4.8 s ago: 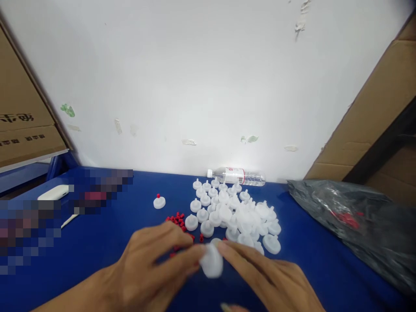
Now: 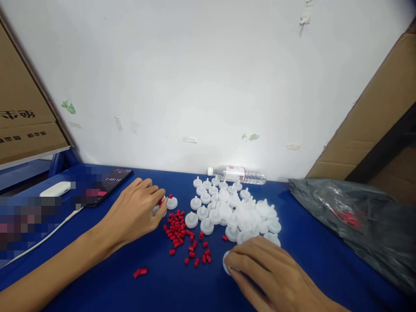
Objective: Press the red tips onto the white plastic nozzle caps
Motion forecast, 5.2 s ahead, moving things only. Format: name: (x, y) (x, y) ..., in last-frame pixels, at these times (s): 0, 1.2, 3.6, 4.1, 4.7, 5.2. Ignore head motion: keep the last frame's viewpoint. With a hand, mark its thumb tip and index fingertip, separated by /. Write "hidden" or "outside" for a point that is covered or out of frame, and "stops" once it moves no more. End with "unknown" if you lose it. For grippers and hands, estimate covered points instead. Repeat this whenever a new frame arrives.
white plastic nozzle cap: (229, 263) (230, 260) hidden (186, 247) (167, 209) (168, 210)
left hand: (167, 197)/(157, 211) (170, 204)/(172, 209) (211, 299)/(212, 310) (176, 232)/(181, 241) (171, 200)/(166, 208) (170, 202)/(169, 206)
right hand: (236, 264)/(225, 266) (240, 268)/(223, 249) unknown

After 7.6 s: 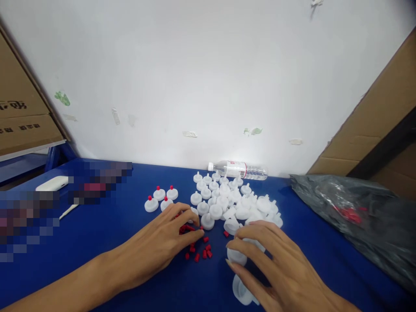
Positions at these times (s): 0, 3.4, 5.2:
white plastic nozzle cap: (237, 255) (221, 295) (230, 280)
left hand: (181, 235)/(206, 238) (199, 248)/(204, 255) (201, 279)/(222, 275)
right hand: (237, 255)/(230, 250) (217, 305)/(211, 302) (230, 290)/(223, 282)

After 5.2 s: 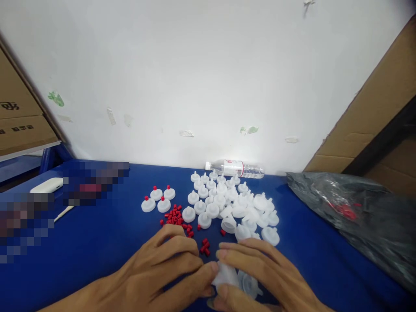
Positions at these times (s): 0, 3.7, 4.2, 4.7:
white plastic nozzle cap: (225, 277) (152, 219) (151, 221) (150, 222)
white plastic nozzle cap: (249, 283) hidden (227, 268) (224, 268)
small red tip: hidden (204, 283) (221, 261) hidden
left hand: (196, 277)/(216, 273) (203, 285)/(205, 290) (179, 229)/(170, 251) (155, 217)/(150, 227)

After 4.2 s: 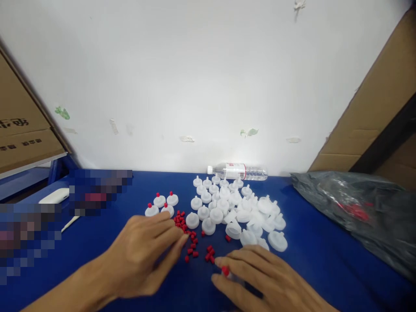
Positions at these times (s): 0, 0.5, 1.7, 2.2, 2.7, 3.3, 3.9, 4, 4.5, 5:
white plastic nozzle cap: hidden hidden (248, 243) (240, 258) (240, 255) (242, 258) (243, 256) (239, 262) (238, 286) (230, 308)
white plastic nozzle cap: (233, 231) (233, 231) (233, 231) (233, 231) (233, 231) (233, 231) (224, 236) (223, 239) stops
small red tip: hidden hidden hidden hidden hidden hidden hidden hidden (216, 284) (215, 311)
left hand: (182, 237)/(175, 260) (159, 224)/(155, 235) (174, 227)/(183, 233) (183, 241)/(195, 239) (184, 246)/(195, 243) (186, 249)/(200, 247) (190, 258)/(211, 255) (192, 263)/(212, 258) (203, 289)/(220, 279) (209, 309)/(221, 306)
right hand: (224, 285)/(217, 280) (231, 275)/(219, 263) (255, 235)/(238, 233) (250, 253)/(231, 252) (242, 254)/(242, 257) (240, 264)/(246, 258) (244, 262)/(232, 244) (239, 269)/(231, 248) (239, 300)/(226, 268) (248, 305)/(221, 288)

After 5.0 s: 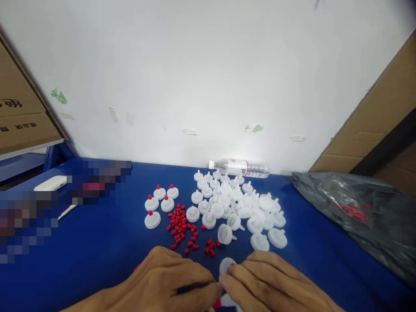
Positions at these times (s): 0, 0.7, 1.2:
white plastic nozzle cap: (233, 301) (258, 242) (246, 262)
small red tip: (217, 303) (252, 245) (246, 256)
left hand: (212, 301)/(222, 299) (192, 238)/(207, 224) (198, 250)/(213, 247)
right hand: (251, 299)/(223, 281) (252, 240)/(250, 243) (243, 258)/(247, 262)

